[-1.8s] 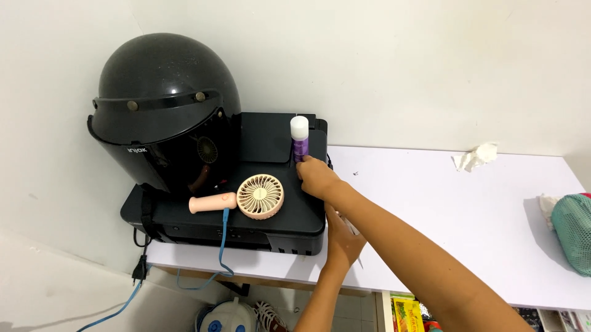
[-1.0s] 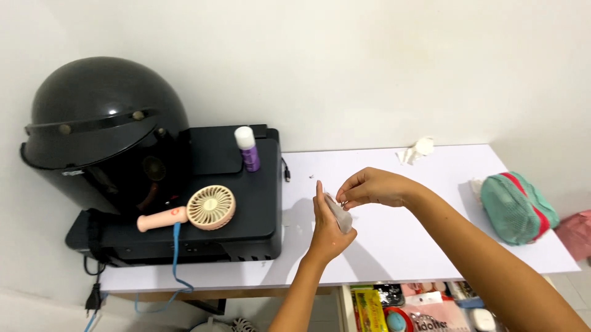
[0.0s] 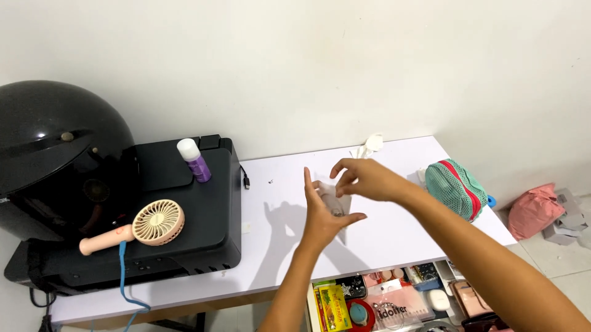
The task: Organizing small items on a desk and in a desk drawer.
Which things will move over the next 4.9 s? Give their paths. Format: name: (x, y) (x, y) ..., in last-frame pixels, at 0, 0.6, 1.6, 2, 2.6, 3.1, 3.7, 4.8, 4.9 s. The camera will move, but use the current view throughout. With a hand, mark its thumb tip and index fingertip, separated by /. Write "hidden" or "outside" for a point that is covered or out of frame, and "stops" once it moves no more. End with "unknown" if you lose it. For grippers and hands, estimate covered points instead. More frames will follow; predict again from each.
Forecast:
clear plastic bag with bracelet: (334, 201) (334, 211) (363, 224) (400, 239) (489, 300) (450, 299) (473, 302) (578, 327) (578, 327)
wooden desk drawer: (397, 302) (397, 302) (397, 302) (397, 302) (397, 302) (397, 302) (397, 302) (427, 320) (430, 324)
left hand: (361, 214)/(305, 170) (324, 192)/(335, 196) (333, 200)/(323, 183) (355, 226)/(350, 227) (380, 275)/(383, 275) (371, 305)/(360, 298) (388, 324)/(376, 299) outside/(382, 328) outside/(384, 329)
right hand: (342, 193)/(338, 180) (343, 185)/(340, 184) (350, 211)/(350, 207) (378, 220)/(386, 216) (399, 263)/(395, 273) (384, 294)/(381, 292) (398, 316)/(394, 294) outside outside

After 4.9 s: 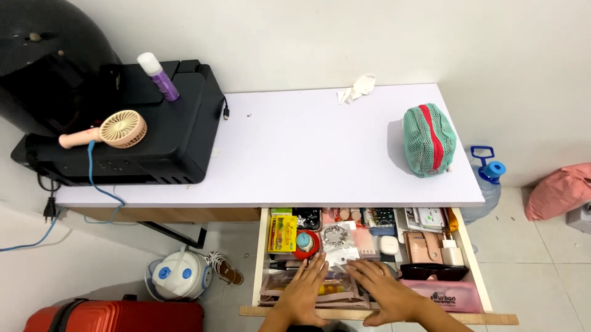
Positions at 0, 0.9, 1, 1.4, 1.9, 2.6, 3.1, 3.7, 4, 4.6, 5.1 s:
wooden desk drawer: (368, 264) (364, 244) (362, 239) (361, 226) (360, 231) (363, 250) stops
teal mesh pouch with red zipper: (428, 140) (428, 140) (428, 140) (428, 140) (428, 140) (426, 134) (384, 224) (344, 235) (344, 231) (345, 220) (346, 221)
left hand: (328, 323)/(324, 262) (328, 289)/(315, 229) (330, 280)/(313, 220) (326, 248)/(314, 196) (327, 260)/(327, 238) (326, 262)/(324, 264) (335, 229)/(332, 215) (327, 225)/(312, 219) (327, 224)/(312, 217) (348, 234)/(332, 211) (332, 234)/(315, 214)
right hand: (364, 328)/(346, 267) (364, 288)/(344, 240) (361, 276)/(346, 228) (359, 245)/(355, 200) (368, 253)/(369, 239) (418, 150)/(431, 141) (423, 206)/(426, 203) (368, 212)/(366, 213) (357, 215)/(365, 206) (347, 232)/(351, 211) (349, 244)/(356, 219)

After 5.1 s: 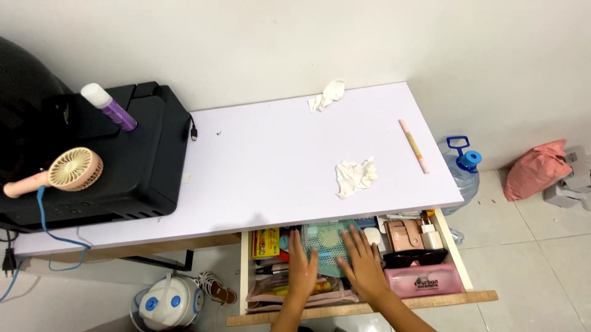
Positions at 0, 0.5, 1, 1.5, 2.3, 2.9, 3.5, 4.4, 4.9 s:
wooden desk drawer: (353, 266) (353, 266) (353, 266) (353, 266) (345, 265) (341, 239) (339, 235) (349, 238) (337, 230)
teal mesh pouch with red zipper: (329, 244) (329, 249) (333, 245) (332, 245) (328, 224) (328, 224) (328, 224) (328, 224) hidden
left hand: (319, 249)/(300, 230) (324, 265)/(300, 229) (333, 268)/(311, 231) (319, 248)/(303, 243) (324, 322)/(310, 256) (320, 268)/(299, 214) (315, 265)/(313, 243) (324, 270)/(309, 214) (315, 245)/(304, 203)
right hand: (337, 260)/(343, 232) (337, 270)/(337, 229) (353, 260)/(360, 227) (349, 252)/(358, 225) (358, 320)/(354, 267) (347, 263)/(348, 214) (351, 260)/(352, 239) (406, 165)/(428, 149) (356, 237)/(357, 206)

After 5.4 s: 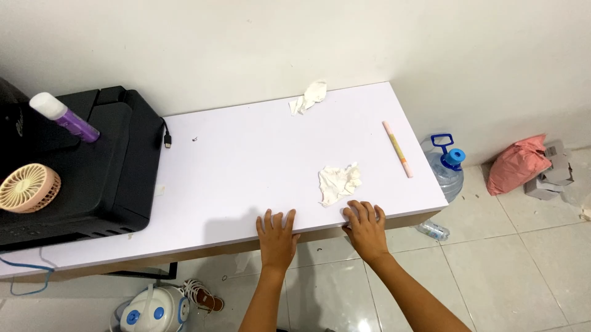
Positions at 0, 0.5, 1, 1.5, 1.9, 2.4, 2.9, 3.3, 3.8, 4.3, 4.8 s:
pink and yellow makeup pen: (397, 148) (397, 148) (403, 148) (281, 169) outside outside outside outside outside hidden hidden
purple spray can with white cap: (65, 117) (65, 117) (65, 117) (65, 117) (65, 117) (65, 117) (108, 119) (51, 105) outside outside hidden
left hand: (298, 234)/(292, 210) (297, 244)/(301, 206) (263, 232)/(258, 199) (229, 228)/(209, 213) outside/(44, 331) outside outside outside outside outside unknown
right hand: (344, 228)/(346, 210) (376, 207)/(368, 194) (411, 170)/(420, 166) (318, 167)/(316, 163) (165, 279)/(162, 278) (98, 247)/(95, 229) (130, 129)/(123, 76) (71, 111)/(79, 66) outside outside unknown

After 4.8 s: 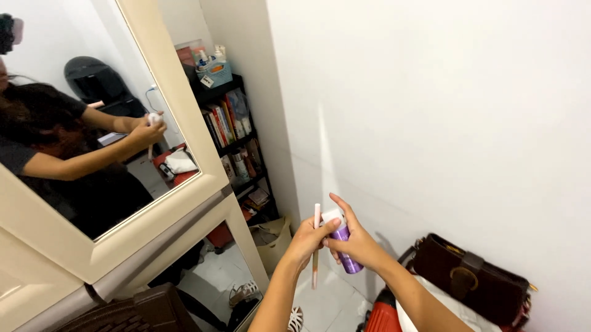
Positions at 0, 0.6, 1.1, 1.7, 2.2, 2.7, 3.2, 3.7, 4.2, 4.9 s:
pink and yellow makeup pen: (316, 247) (289, 220) (258, 188) (198, 140) (159, 112) (129, 75) hidden hidden hidden hidden
purple spray can with white cap: (342, 240) (321, 182) (278, 164) (220, 129) (200, 112) (158, 76) (171, 63) (164, 74) (174, 52) (184, 75)
black zippered makeup bag: hidden (183, 84) (183, 84) (183, 84) (140, 96) (134, 84) (149, 84) (145, 81) (148, 90) (148, 90)
left hand: (338, 222)/(338, 227) (281, 189)/(292, 189) (261, 168)/(270, 168) (200, 136)/(204, 137) (136, 97)/(144, 107) (112, 71)/(132, 87) (151, 82)/(149, 88) (154, 93)/(151, 89) (164, 71)/(162, 69) (182, 92)/(176, 92)
right hand: (327, 244)/(329, 199) (319, 174)/(324, 159) (276, 157)/(279, 152) (221, 129)/(224, 120) (181, 113)/(181, 113) (139, 72)/(142, 73) (156, 61)/(157, 59) (147, 73)/(147, 72) (160, 42)/(162, 40) (175, 73)/(177, 63)

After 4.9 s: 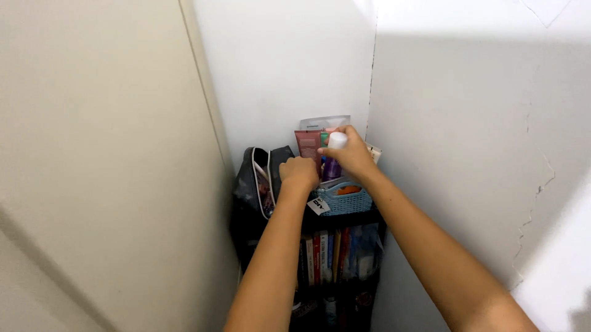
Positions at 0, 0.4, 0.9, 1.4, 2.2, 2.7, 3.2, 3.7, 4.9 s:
purple spray can with white cap: (333, 157) (327, 159) (326, 157) (327, 154) (286, 137) (286, 137) hidden hidden hidden
left hand: (316, 177)/(309, 171) (317, 181)/(316, 172) (314, 173)/(315, 165) (313, 154)/(311, 148) (332, 200)/(312, 174) (526, 325)/(519, 324) unknown
right hand: (320, 151)/(332, 133) (316, 158)/(332, 141) (317, 166)/(327, 140) (325, 161)/(320, 125) (349, 198)/(343, 173) outside/(529, 297) unknown

